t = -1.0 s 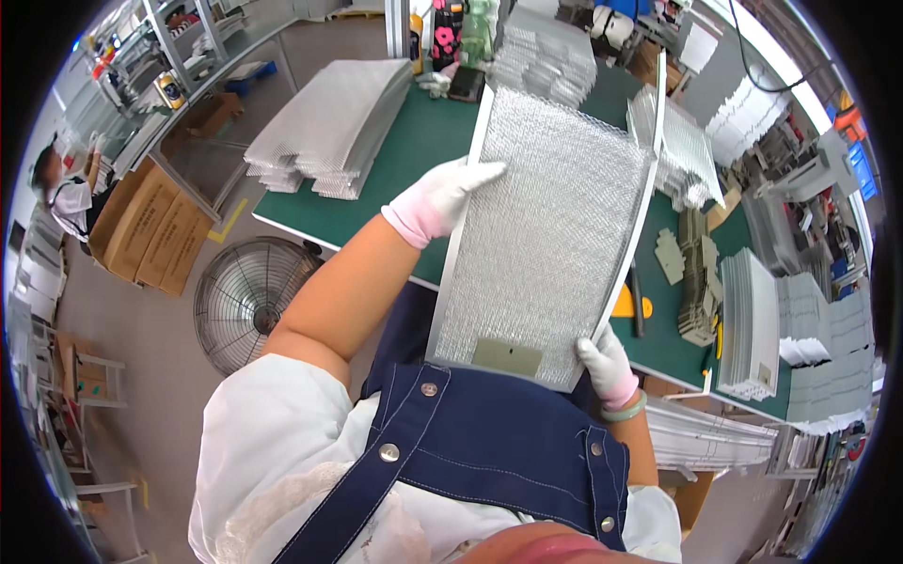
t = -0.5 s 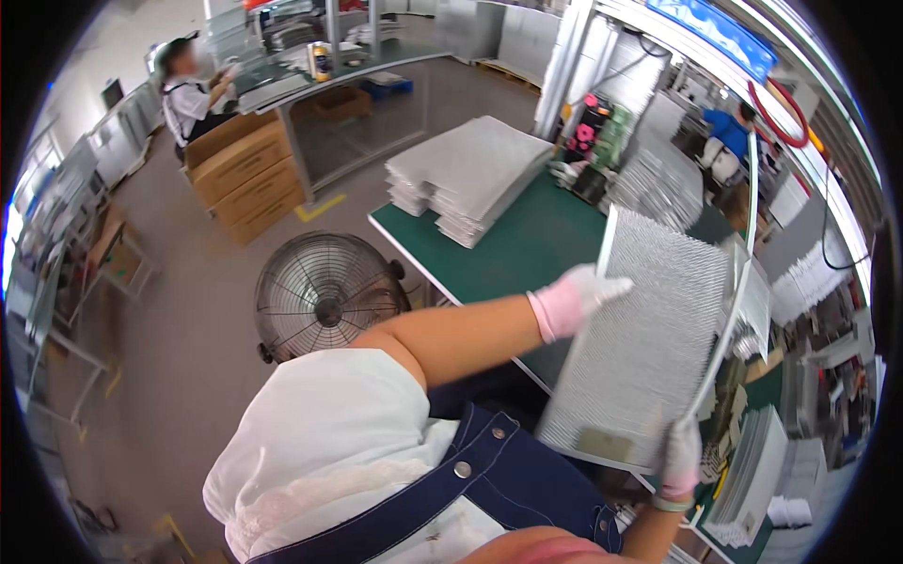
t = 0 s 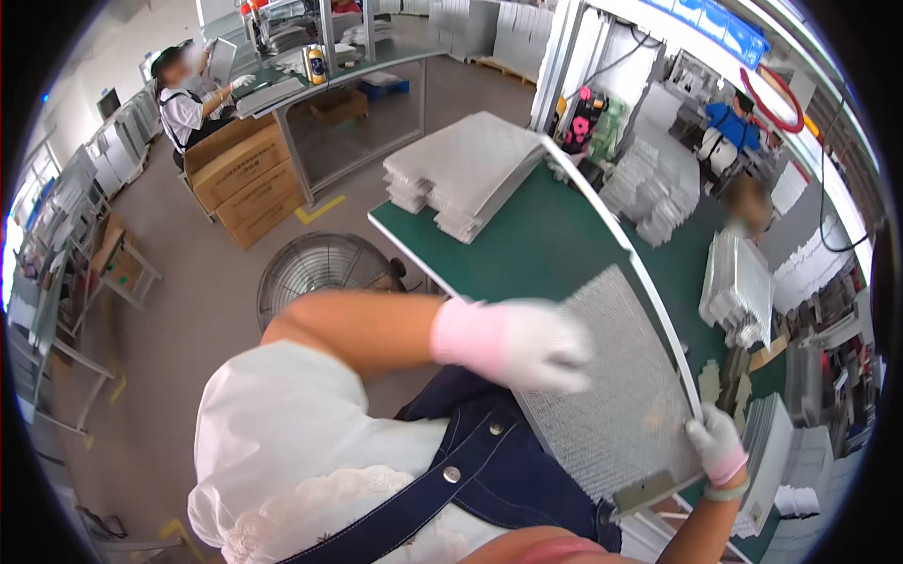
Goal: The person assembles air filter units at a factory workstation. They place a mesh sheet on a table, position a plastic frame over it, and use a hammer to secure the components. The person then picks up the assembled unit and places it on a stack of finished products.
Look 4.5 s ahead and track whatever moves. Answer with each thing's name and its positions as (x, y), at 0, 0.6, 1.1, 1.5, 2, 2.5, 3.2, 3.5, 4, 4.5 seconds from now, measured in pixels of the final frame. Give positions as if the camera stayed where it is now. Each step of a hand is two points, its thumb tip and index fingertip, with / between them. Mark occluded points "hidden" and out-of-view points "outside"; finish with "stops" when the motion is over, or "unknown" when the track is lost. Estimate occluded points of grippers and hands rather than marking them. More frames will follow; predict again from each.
metal mesh filter with frame: (610, 402) (577, 418) (581, 410) (577, 410) (572, 405) (563, 400) (678, 326) (664, 329) (576, 454) (669, 310)
left hand: (567, 391)/(568, 377) (647, 381)/(642, 361) (638, 382)/(631, 359) (633, 370)/(627, 349) (608, 336)/(601, 318) (581, 317)/(573, 308) (634, 305)/(637, 294) (654, 289)/(649, 289) (539, 436)/(559, 432) (690, 243)/(684, 233)
right hand: (688, 423)/(693, 430) (674, 389)/(684, 399) (662, 394)/(681, 404) (658, 388)/(674, 393) (638, 368)/(653, 376) (633, 366)/(642, 375) (732, 380)/(729, 372) (634, 396)/(637, 379) (614, 413)/(609, 398) (723, 336)/(724, 323)

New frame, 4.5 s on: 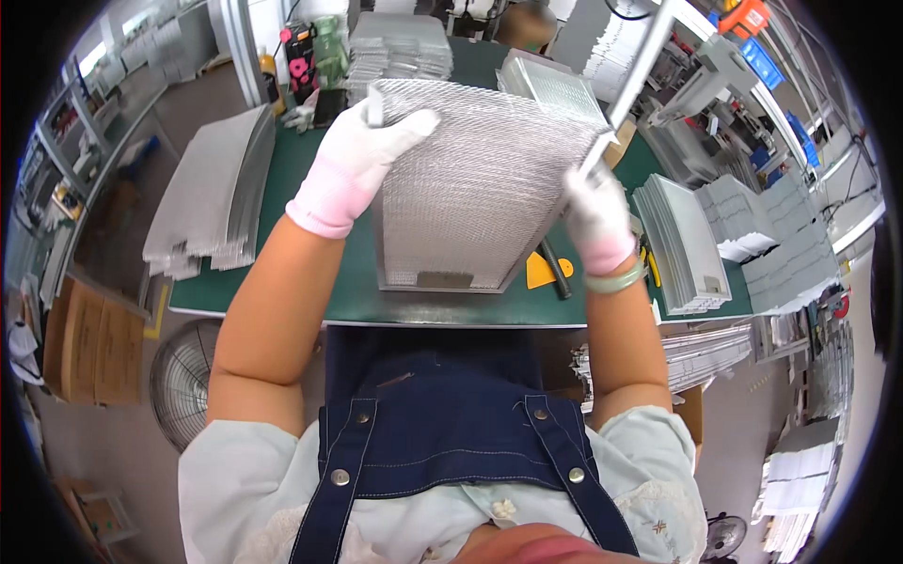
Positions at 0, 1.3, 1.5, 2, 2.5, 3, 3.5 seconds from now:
metal mesh filter with frame: (466, 190) (467, 189) (464, 186) (469, 269) (466, 273) (464, 277) (476, 272)
left hand: (433, 111)/(428, 103) (430, 124)/(429, 105) (428, 118)/(428, 101) (436, 178)/(443, 178) (487, 192)/(475, 164) (476, 183)/(455, 169) (447, 172)/(418, 124)
right hand: (552, 173)/(547, 158) (561, 128)/(553, 94) (558, 122)/(551, 93) (533, 179)/(523, 156) (520, 183)/(510, 158) (529, 193)/(515, 165) (526, 172)/(542, 180)

